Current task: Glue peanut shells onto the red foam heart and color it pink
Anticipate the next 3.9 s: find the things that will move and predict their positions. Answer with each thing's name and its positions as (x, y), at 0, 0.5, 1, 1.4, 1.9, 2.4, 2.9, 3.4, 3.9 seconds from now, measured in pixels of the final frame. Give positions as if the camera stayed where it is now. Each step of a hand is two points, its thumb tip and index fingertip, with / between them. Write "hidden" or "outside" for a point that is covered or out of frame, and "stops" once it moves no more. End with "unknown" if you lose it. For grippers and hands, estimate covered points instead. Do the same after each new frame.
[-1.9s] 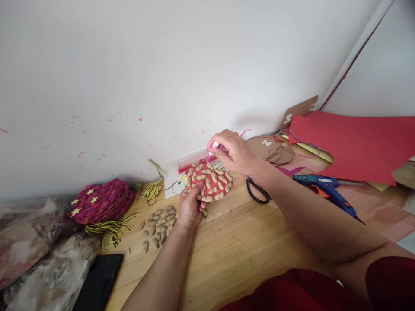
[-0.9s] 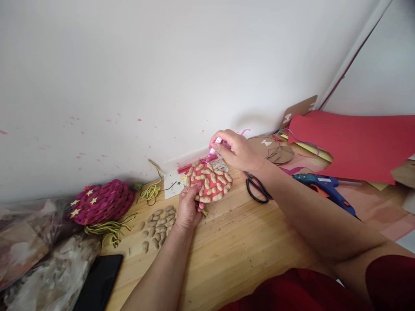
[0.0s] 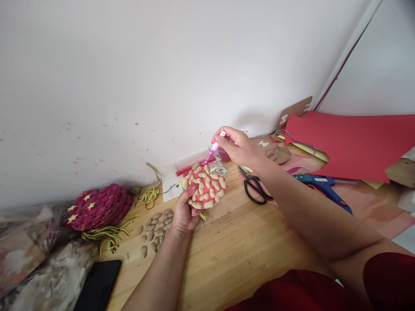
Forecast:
left hand: (197, 189)/(194, 196) (197, 189)/(194, 196) (197, 189)/(194, 196) (197, 189)/(194, 197) (200, 188)/(196, 199) (200, 188)/(195, 199) (201, 189)/(196, 199) (202, 188)/(197, 200) (205, 188)/(203, 186)

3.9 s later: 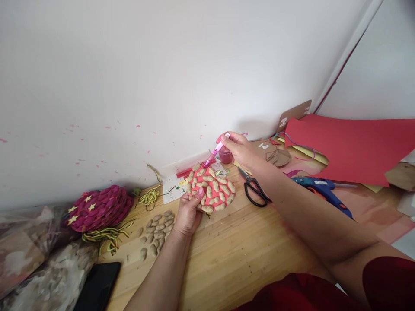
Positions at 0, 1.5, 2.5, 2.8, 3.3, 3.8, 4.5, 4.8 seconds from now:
left hand: (205, 190)/(203, 188) (208, 190)/(201, 178) (206, 190)/(201, 186) (206, 189)/(199, 192) (204, 190)/(201, 191) stops

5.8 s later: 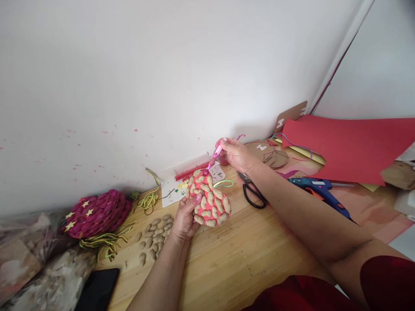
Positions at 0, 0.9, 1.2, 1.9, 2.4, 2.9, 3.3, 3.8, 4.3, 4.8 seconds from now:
pink and white brush: (217, 153) (217, 152) (216, 150) (208, 160) (209, 160) (208, 164) (206, 165) (209, 162) stops
left hand: (203, 195)/(202, 193) (206, 194)/(202, 182) (205, 192)/(201, 182) (208, 193)/(205, 187) stops
right hand: (218, 138)/(218, 148) (218, 137)/(219, 146) (220, 136)/(219, 145) (205, 155)/(207, 160) (206, 153)/(209, 159) (205, 160)/(208, 164) (204, 162)/(205, 166) (206, 155)/(209, 160) stops

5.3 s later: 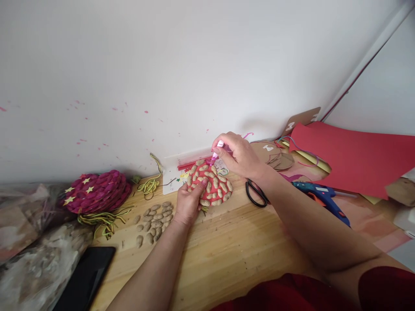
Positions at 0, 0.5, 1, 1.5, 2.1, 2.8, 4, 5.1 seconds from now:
pink and white brush: (216, 153) (210, 154) (209, 153) (207, 155) (205, 161) (212, 164) (219, 156) (217, 159)
left hand: (209, 179)/(204, 182) (213, 183)/(211, 183) (212, 181)/(210, 181) (211, 181)/(210, 181) (209, 179)/(209, 183) (210, 180)/(208, 184) (213, 183)/(208, 192) (213, 183)/(207, 194)
right hand: (215, 148)/(216, 153) (209, 152)/(208, 155) (209, 150)/(207, 154) (207, 153)/(205, 156) (206, 160)/(203, 162) (216, 163)/(213, 163) (225, 150)/(222, 152) (223, 160)/(218, 160)

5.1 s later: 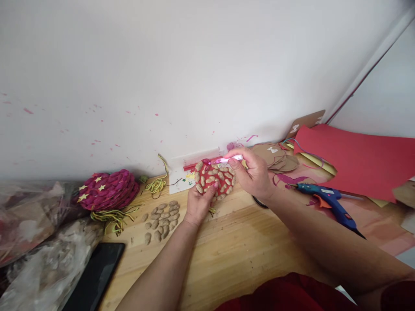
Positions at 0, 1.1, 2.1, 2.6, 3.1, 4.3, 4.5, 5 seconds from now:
pink and white brush: (224, 160) (225, 159) (220, 164) (217, 173) (219, 170) (219, 169) (216, 173) (213, 179)
left hand: (219, 183)/(213, 194) (218, 183)/(212, 192) (217, 183)/(213, 190) (215, 181)/(211, 190) (216, 182)/(213, 188) (216, 182)/(214, 184) (215, 182)/(211, 189) (214, 181)/(209, 187)
right hand: (230, 160)/(225, 160) (230, 156)/(226, 158) (226, 164)/(222, 163) (220, 175)/(214, 172) (220, 175)/(214, 171) (221, 173)/(215, 170) (218, 178)/(210, 173) (214, 183)/(207, 178)

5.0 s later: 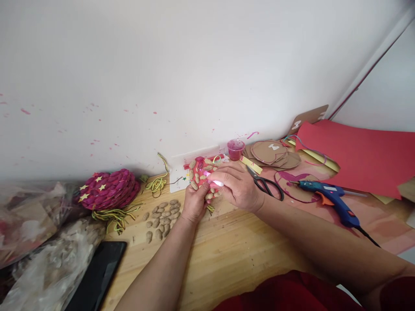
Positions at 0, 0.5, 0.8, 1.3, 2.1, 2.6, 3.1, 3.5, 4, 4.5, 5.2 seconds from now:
pink and white brush: (213, 178) (214, 175) (217, 170) (216, 171) (214, 173) (218, 168) (217, 167) (216, 171) (218, 168) (217, 168) (220, 164)
right hand: (214, 182)/(207, 176) (216, 179)/(208, 176) (219, 173)/(212, 170) (220, 172)/(212, 170) (218, 175)/(210, 172) (221, 171)/(214, 168) (221, 169)/(216, 167) (219, 172)/(213, 171) (220, 169)/(215, 168) (221, 167)/(216, 166) (222, 166)/(217, 166)

